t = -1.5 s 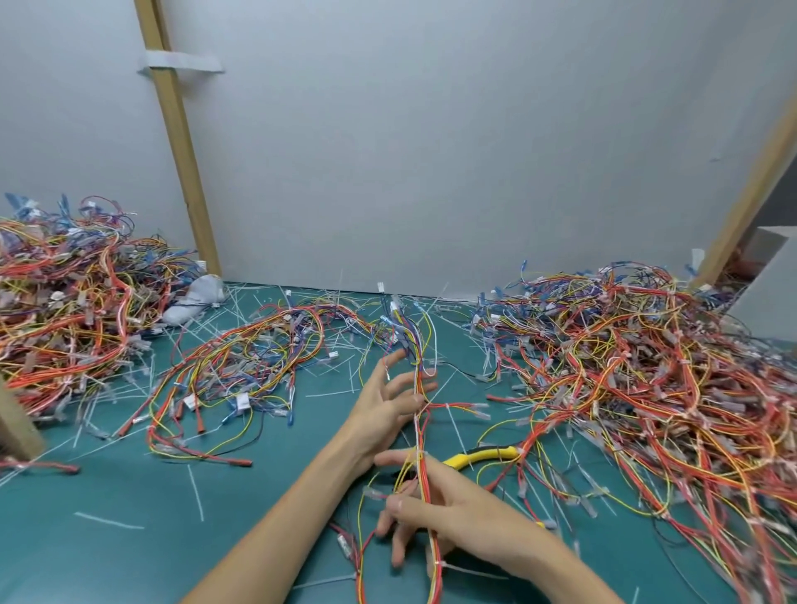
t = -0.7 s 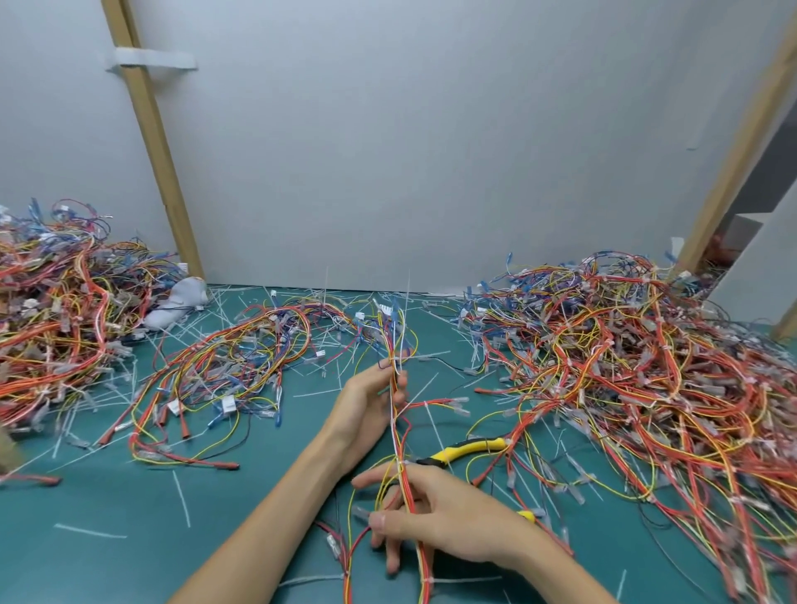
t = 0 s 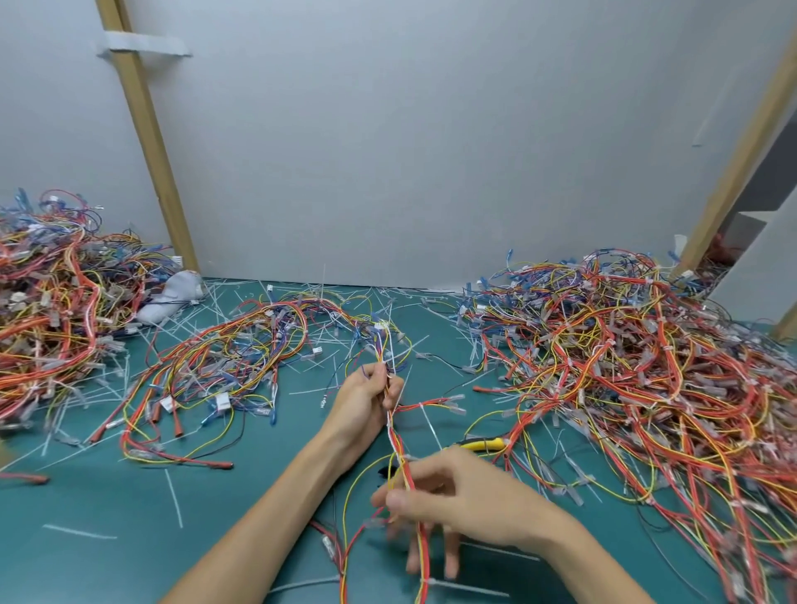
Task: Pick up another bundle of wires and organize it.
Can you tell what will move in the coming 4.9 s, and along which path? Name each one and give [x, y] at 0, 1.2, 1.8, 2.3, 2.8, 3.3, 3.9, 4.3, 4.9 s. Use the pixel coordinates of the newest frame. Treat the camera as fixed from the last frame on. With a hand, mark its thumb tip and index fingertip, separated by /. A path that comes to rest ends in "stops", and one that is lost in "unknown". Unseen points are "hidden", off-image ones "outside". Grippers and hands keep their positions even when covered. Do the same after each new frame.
red and yellow wire bundle: [407, 476] [413, 482] [428, 463] [446, 417] [476, 439] [476, 434] [471, 432] [474, 416] [446, 406]
left hand: [388, 368]/[393, 390] [388, 363]/[397, 376] [400, 367]/[413, 362] [378, 352]/[403, 337] [419, 371]/[449, 378] [423, 374]/[451, 378] [421, 385]/[437, 380] [452, 393]/[483, 392] [435, 380]/[469, 383]
right hand: [381, 492]/[378, 509] [453, 394]/[447, 403] [401, 375]/[398, 360] [424, 302]/[416, 282] [466, 310]/[459, 291] [453, 312]/[442, 292] [453, 310]/[456, 292] [460, 299]/[463, 279] [454, 313]/[449, 292]

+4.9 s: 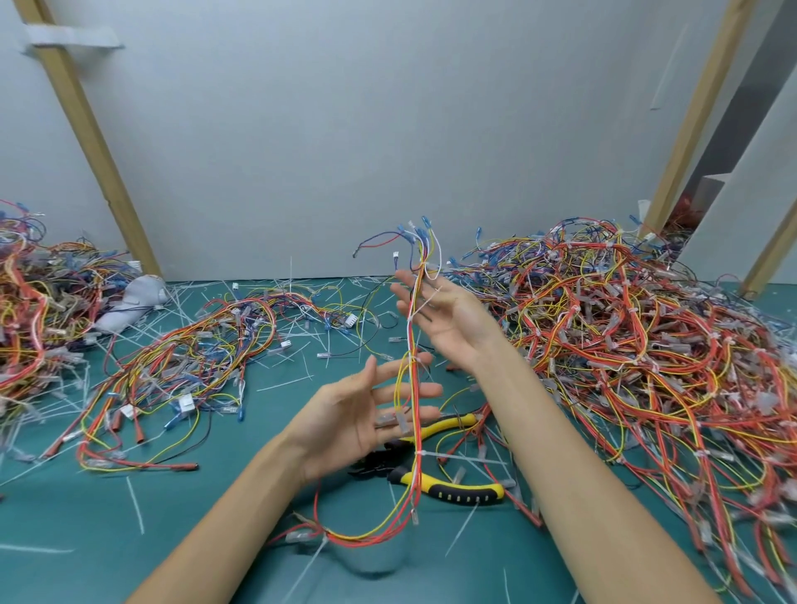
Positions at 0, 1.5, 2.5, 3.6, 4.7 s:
red and yellow wire bundle: [413, 386] [395, 382] [408, 380] [333, 455] [295, 442]
left hand: [391, 357]/[430, 359] [391, 367]/[420, 364] [366, 340]/[438, 357] [307, 306]/[372, 326] [301, 327]/[323, 311]
right hand: [415, 291]/[408, 270] [409, 297]/[407, 313] [426, 282]/[418, 295] [340, 481]/[366, 473] [414, 259]/[409, 246]

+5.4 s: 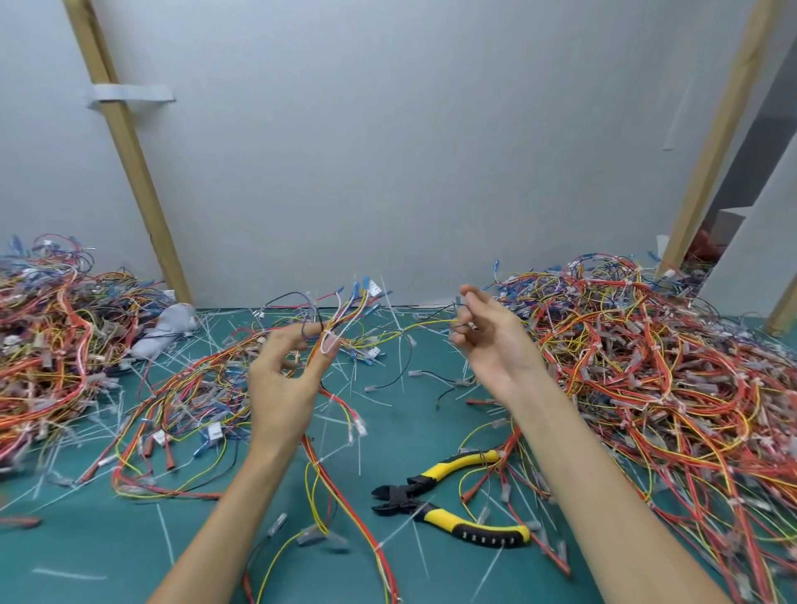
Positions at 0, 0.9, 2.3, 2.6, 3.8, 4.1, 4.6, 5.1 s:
red and yellow wire bundle: [316, 465] [374, 466] [456, 402] [464, 402] [399, 453] [404, 484] [371, 488] [328, 467]
left hand: [334, 339]/[327, 325] [321, 350]/[343, 353] [402, 392]/[420, 392] [378, 374]/[366, 349] [374, 363]/[383, 342] [371, 378]/[379, 354] [366, 383]/[378, 373] [330, 364]/[348, 356]
right hand: [461, 297]/[457, 293] [437, 346]/[430, 345] [480, 287]/[487, 268] [484, 293]/[489, 274] [391, 352]/[394, 343] [372, 386]/[372, 338] [417, 383]/[397, 379] [440, 503]/[445, 460]

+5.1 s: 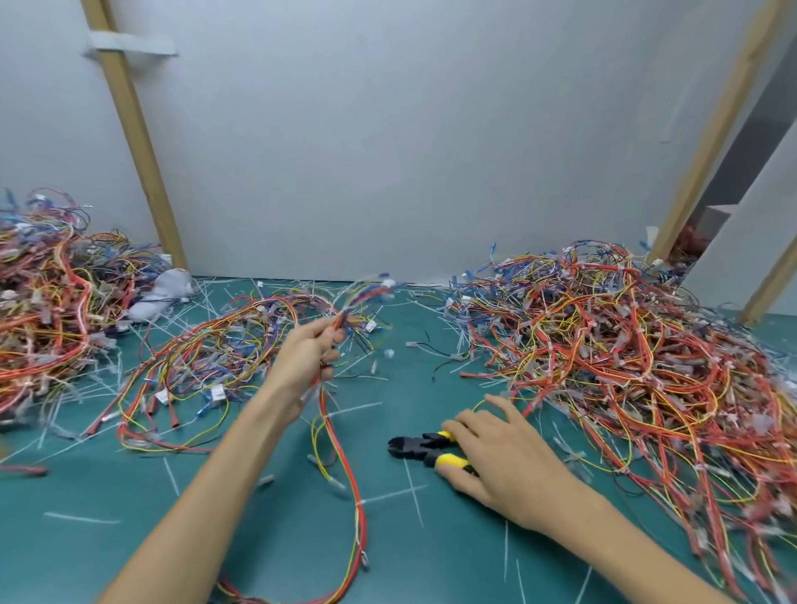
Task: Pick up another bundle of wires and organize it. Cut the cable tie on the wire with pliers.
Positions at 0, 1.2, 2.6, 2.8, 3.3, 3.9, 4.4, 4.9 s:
red and yellow wire bundle: [329, 430] [370, 466] [369, 472] stops
yellow and black cutting pliers: [445, 453] [454, 374] [451, 383] stops
left hand: [334, 332]/[353, 325] [384, 364]/[399, 379] [405, 379]/[419, 384] [406, 381]/[418, 387] stops
right hand: [438, 462]/[441, 425] [445, 382]/[461, 365] [438, 392]/[456, 377] [437, 393]/[456, 380] [439, 393]/[456, 382] [436, 393]/[453, 373] [437, 394]/[454, 382] [437, 396]/[455, 384]

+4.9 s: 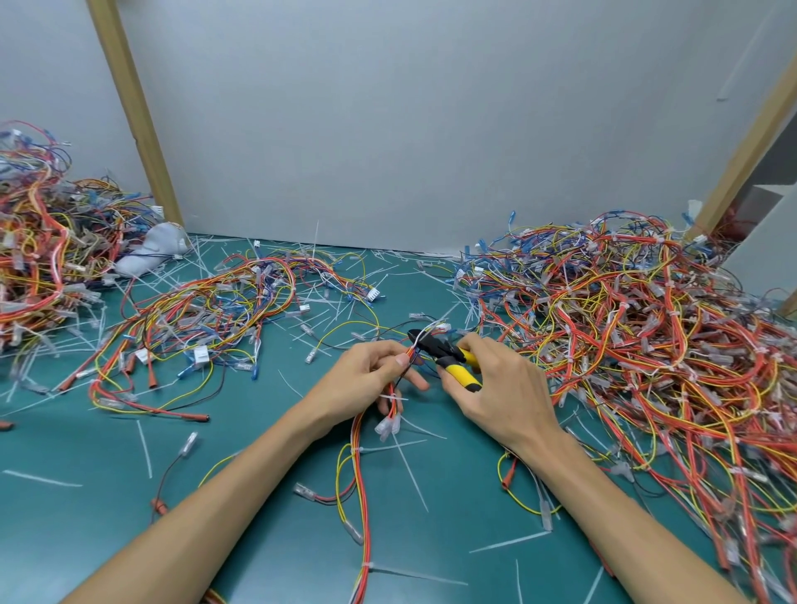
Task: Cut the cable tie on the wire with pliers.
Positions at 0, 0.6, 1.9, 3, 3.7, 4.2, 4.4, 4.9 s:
left hand: [406, 355]/[417, 366] [391, 350]/[397, 356] [408, 362]/[412, 380] stops
right hand: [439, 372]/[461, 361] [435, 375]/[456, 364] [447, 370]/[461, 348] [447, 380]/[464, 358] [460, 381]/[481, 351] [466, 384]/[478, 358] [465, 382]/[484, 375] [468, 388]/[478, 361]

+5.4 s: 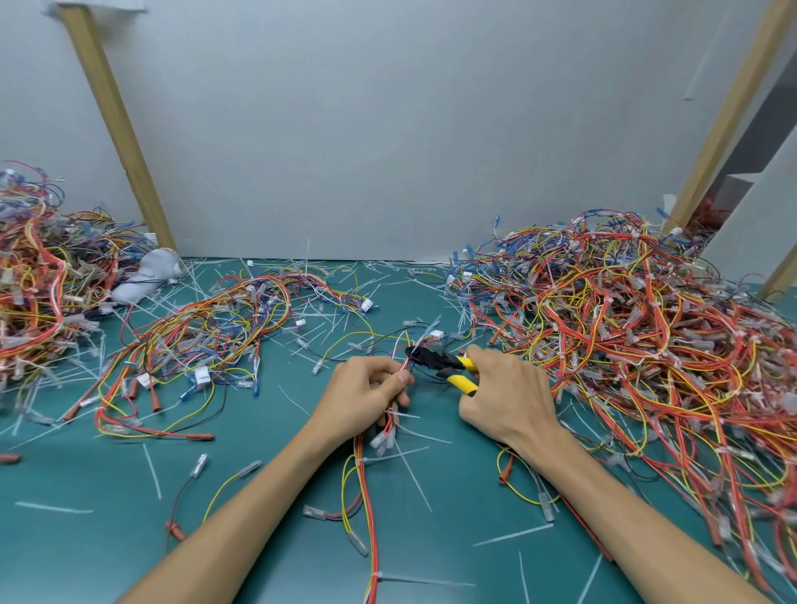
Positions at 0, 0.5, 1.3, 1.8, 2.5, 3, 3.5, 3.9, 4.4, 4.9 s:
red and yellow wire bundle: [359, 460] [358, 461] [368, 453] [382, 447] [383, 439] [393, 429] [387, 432] [383, 442] [386, 440] [401, 437]
yellow and black cutting pliers: [456, 371] [456, 371] [464, 352] [467, 351] [468, 350] [474, 346] [480, 343] [464, 355] [455, 367] [452, 370]
left hand: [404, 373]/[410, 387] [402, 374]/[410, 388] [383, 370]/[406, 371] [393, 377]/[386, 354] [396, 369]/[397, 360] [388, 339]/[419, 325] [397, 316]/[395, 320] [333, 343]/[336, 343] [346, 357]/[349, 350] [360, 353]/[358, 373]
right hand: [462, 385]/[480, 378] [462, 384]/[476, 375] [472, 375]/[483, 355] [467, 372]/[476, 337] [466, 372]/[473, 339] [471, 369]/[480, 339] [473, 367]/[483, 335] [462, 377]/[470, 346] [455, 386]/[462, 356] [451, 389]/[459, 360]

